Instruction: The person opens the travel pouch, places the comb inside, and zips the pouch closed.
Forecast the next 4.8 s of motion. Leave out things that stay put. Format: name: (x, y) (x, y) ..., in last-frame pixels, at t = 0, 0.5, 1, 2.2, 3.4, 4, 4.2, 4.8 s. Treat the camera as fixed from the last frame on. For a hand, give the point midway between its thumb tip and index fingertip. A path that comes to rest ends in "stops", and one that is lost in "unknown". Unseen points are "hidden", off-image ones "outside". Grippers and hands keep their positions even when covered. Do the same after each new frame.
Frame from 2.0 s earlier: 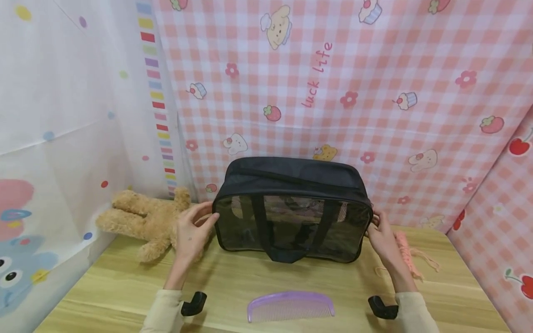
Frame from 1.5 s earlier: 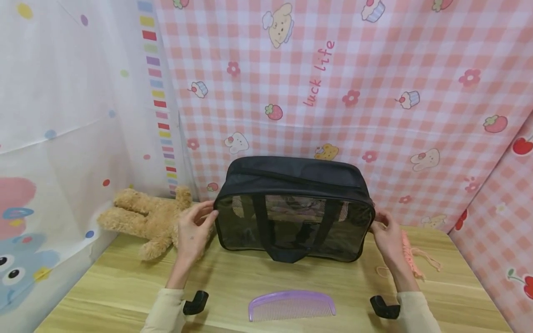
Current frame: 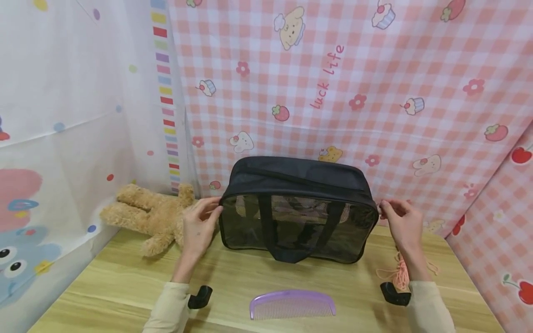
right hand: (374, 198) (373, 194) (371, 187) (359, 185) (326, 173) (304, 169) (299, 167) (277, 165)

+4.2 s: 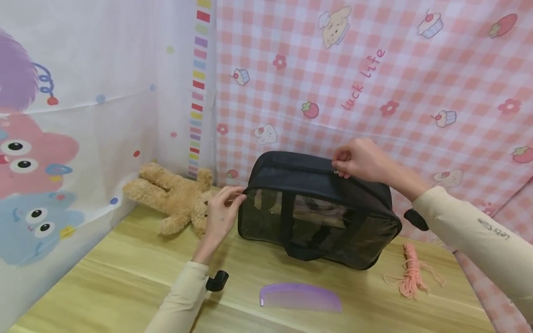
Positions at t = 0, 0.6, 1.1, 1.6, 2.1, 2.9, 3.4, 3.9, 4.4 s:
right hand: (327, 165) (307, 161) (283, 157) (264, 156) (263, 156) (273, 160) (292, 177) (310, 212) (322, 250)

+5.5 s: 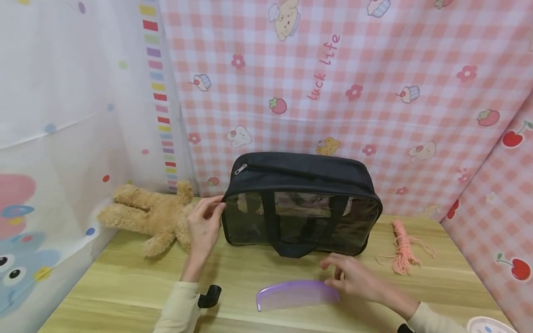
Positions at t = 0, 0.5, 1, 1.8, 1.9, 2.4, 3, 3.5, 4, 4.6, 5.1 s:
purple plastic comb: (297, 293) (298, 292) (299, 291) (300, 290) (300, 290) (300, 290) (306, 272) (314, 255) (319, 240) (329, 206) (336, 180)
right hand: (317, 270) (313, 285) (315, 284) (318, 276) (318, 275) (319, 272) (328, 259) (337, 245) (346, 233) (363, 204) (371, 180)

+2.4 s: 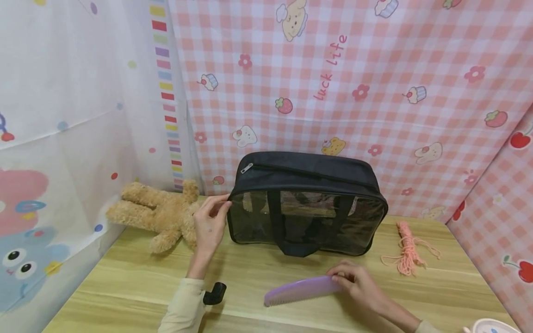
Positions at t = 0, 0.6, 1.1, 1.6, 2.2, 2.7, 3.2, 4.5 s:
purple plastic comb: (305, 289) (311, 271) (319, 254) (324, 240) (334, 205) (342, 179) (350, 172) (356, 171)
right hand: (324, 271) (333, 259) (343, 245) (351, 233) (369, 204) (377, 180) (383, 171) (382, 165)

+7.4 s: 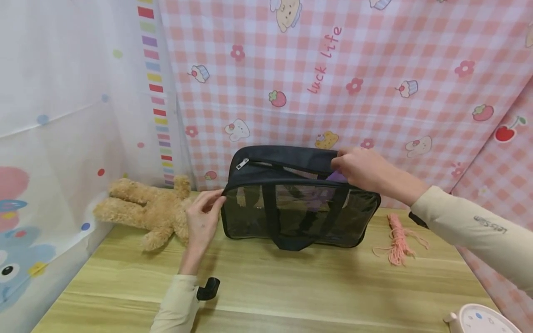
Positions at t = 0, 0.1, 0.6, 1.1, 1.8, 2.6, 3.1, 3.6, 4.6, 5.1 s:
purple plastic comb: (326, 192) (324, 195) (320, 205) (308, 221) hidden hidden hidden hidden hidden hidden
right hand: (330, 171) (330, 173) (336, 174) (335, 174) (322, 165) (262, 155) (234, 162) (241, 167) (246, 160) (252, 157)

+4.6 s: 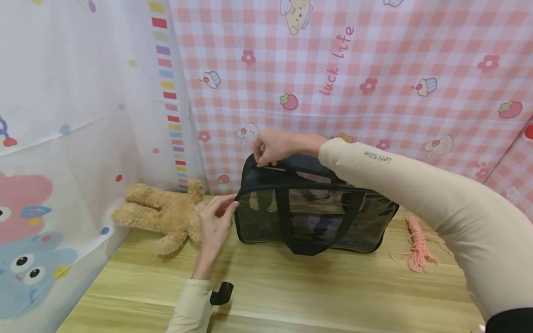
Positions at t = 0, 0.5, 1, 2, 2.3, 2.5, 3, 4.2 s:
right hand: (258, 164) (263, 161) (272, 162) (280, 163) (284, 163) (288, 163) (303, 165) (309, 165)

